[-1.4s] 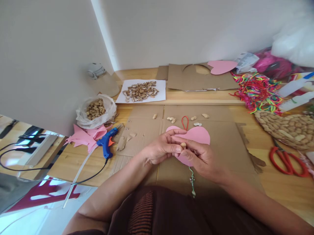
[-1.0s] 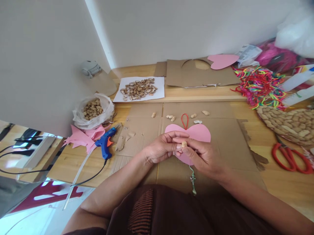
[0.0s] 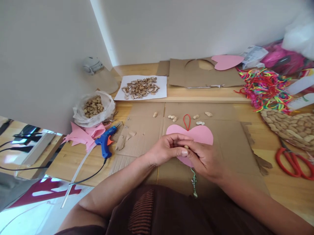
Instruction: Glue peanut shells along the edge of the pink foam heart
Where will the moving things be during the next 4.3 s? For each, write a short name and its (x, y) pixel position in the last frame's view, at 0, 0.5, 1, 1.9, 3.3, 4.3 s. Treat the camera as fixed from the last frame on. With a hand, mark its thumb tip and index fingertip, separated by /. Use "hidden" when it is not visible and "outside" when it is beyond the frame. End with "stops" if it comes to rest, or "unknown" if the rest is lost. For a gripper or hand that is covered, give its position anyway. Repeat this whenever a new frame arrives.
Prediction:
left hand: (189, 153)/(193, 140) (188, 145)/(191, 138) (188, 145)/(189, 142) (191, 154)/(189, 140) (186, 142)/(187, 140) (188, 151)/(189, 139)
right hand: (184, 151)/(176, 145) (187, 145)/(186, 152) (184, 147)/(182, 155) (185, 147)/(189, 158) (183, 147)/(183, 153) (185, 143)/(179, 143)

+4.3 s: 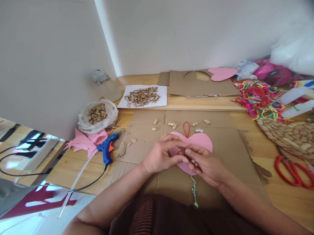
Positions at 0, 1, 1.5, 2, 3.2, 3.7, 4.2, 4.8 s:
left hand: (188, 158)/(189, 147) (167, 131)/(167, 125) (164, 130)/(163, 125) (163, 131)/(164, 127) stops
right hand: (184, 150)/(179, 150) (210, 194)/(210, 203) outside outside outside outside outside (201, 233)/outside

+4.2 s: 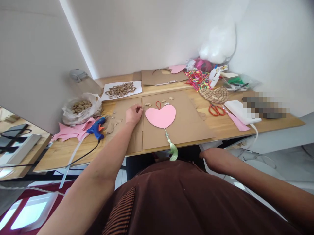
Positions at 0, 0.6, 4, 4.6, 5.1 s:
left hand: (142, 110)/(141, 108) (142, 109)/(142, 107) (138, 110)/(138, 103) (135, 106)/(137, 104) (136, 109)/(139, 104)
right hand: (205, 161)/(198, 164) (177, 160)/(177, 166) (182, 157)/(178, 161) (163, 141)/(159, 146) (172, 122)/(171, 115)

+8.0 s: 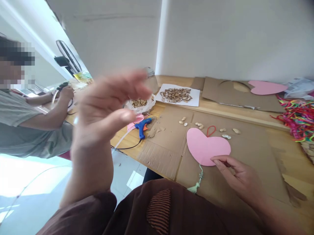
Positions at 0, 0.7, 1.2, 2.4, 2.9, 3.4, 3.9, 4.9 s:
blue hot glue gun: (142, 127) (142, 126) (143, 126) (221, 129) (254, 132) (243, 129) (242, 129) (267, 130)
left hand: (142, 107)/(139, 95) (144, 131)/(134, 119) (144, 129)/(137, 123) (203, 155)/(221, 148) (150, 129)/(153, 121) (173, 128)/(172, 132) (238, 136)/(228, 149) (192, 113)/(195, 113)
right hand: (215, 162)/(212, 161) (209, 165)/(206, 163) (205, 166)/(202, 164) unknown

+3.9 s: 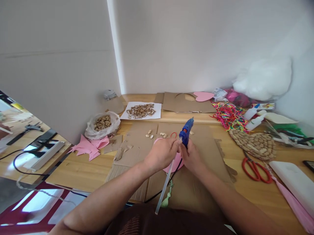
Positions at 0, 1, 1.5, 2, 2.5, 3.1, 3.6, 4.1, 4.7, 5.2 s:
blue hot glue gun: (186, 133) (201, 129) (200, 131) (198, 133) (203, 132) (205, 133) (202, 134) (201, 135) stops
peanut shell half: (181, 135) (181, 135) (181, 135) (181, 135) (181, 135) (181, 135) (178, 129) stops
left hand: (181, 140)/(178, 152) (150, 127)/(154, 126) (156, 135)/(163, 134) (163, 131)/(166, 131) (171, 134)/(174, 137) (176, 132)/(178, 133) (178, 130)/(179, 129) (175, 130)/(177, 130) (175, 129)/(178, 132) (175, 130)/(177, 133)
right hand: (180, 142)/(179, 142) (192, 134)/(194, 141) (188, 137)/(189, 144) (186, 139)/(188, 144) (192, 137)/(191, 142) (194, 141)/(191, 139) (191, 141)/(189, 140) stops

